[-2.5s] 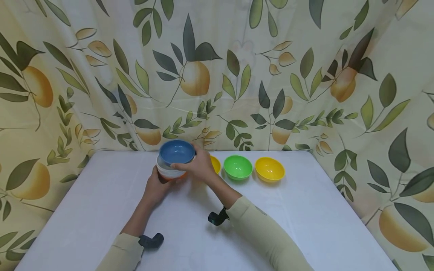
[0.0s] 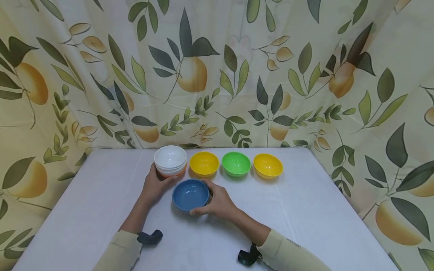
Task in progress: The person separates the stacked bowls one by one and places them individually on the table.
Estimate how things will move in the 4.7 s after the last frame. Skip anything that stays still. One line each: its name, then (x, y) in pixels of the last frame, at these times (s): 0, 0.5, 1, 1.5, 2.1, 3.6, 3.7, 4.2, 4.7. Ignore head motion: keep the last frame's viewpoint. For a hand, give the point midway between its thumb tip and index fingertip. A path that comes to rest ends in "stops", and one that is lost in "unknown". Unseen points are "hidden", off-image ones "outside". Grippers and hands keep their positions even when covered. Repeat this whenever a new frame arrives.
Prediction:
right hand: (202, 194) (203, 194) (204, 193) (204, 192) (208, 191) (183, 152) (180, 154) (178, 159) (180, 159)

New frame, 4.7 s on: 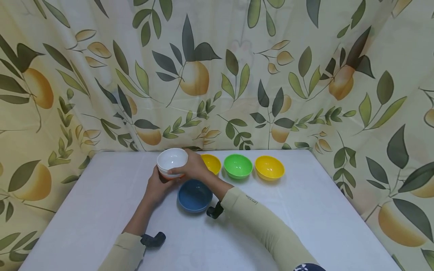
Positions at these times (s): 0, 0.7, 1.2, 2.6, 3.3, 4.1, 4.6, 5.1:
white bowl: (172, 160) (174, 156) (178, 158) (220, 178) (231, 189) (232, 191) stops
right hand: (183, 161) (184, 157) (189, 158) (232, 178) (242, 188) (242, 191) stops

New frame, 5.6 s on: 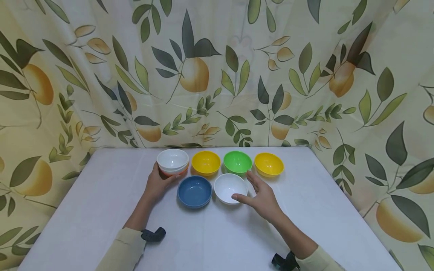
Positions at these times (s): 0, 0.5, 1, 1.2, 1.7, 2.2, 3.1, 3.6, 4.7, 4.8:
white bowl: (172, 160) (172, 160) (172, 160) (172, 160) (172, 160) (172, 160) (172, 160) (172, 159) (184, 151) (186, 151)
right hand: (247, 182) (227, 173) (202, 164) (198, 160) (186, 155) (184, 163) (182, 164) (183, 163) (193, 154) (195, 154)

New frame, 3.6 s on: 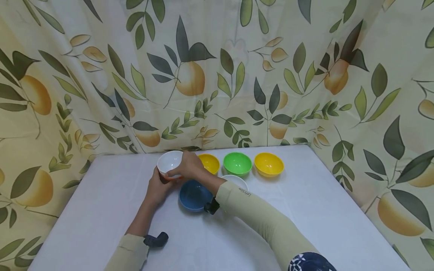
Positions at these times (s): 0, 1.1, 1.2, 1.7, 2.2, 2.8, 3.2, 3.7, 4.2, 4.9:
white bowl: (172, 163) (183, 154) (185, 155) (198, 159) (214, 164) (237, 170) (250, 175) (261, 180) (266, 187) (265, 189)
right hand: (182, 166) (192, 157) (194, 157) (207, 160) (222, 166) (247, 170) (258, 176) (268, 183) (274, 190) (273, 190)

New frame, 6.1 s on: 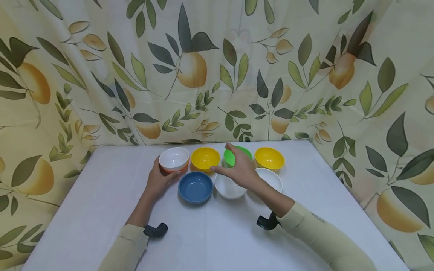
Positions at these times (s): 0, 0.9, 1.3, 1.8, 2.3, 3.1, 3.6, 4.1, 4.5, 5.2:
white bowl: (174, 158) (174, 158) (174, 158) (173, 158) (173, 157) (173, 153) (180, 154) (190, 159) (200, 164) (218, 170)
right hand: (227, 154) (192, 149) (185, 156) (184, 163) (184, 161) (183, 156) (191, 157) (199, 161) (209, 164) (226, 170)

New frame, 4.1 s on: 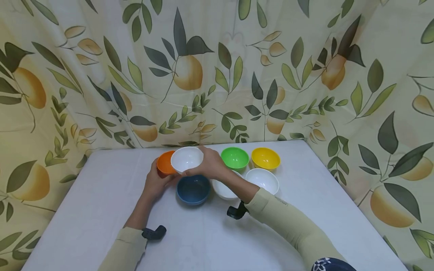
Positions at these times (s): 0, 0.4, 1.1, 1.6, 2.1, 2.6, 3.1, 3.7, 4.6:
white bowl: (187, 160) (197, 165) (215, 171) (235, 174) (254, 174) (280, 173) (295, 178) (295, 182) (294, 182)
right hand: (196, 162) (206, 165) (223, 170) (242, 174) (263, 174) (286, 173) (302, 180) stops

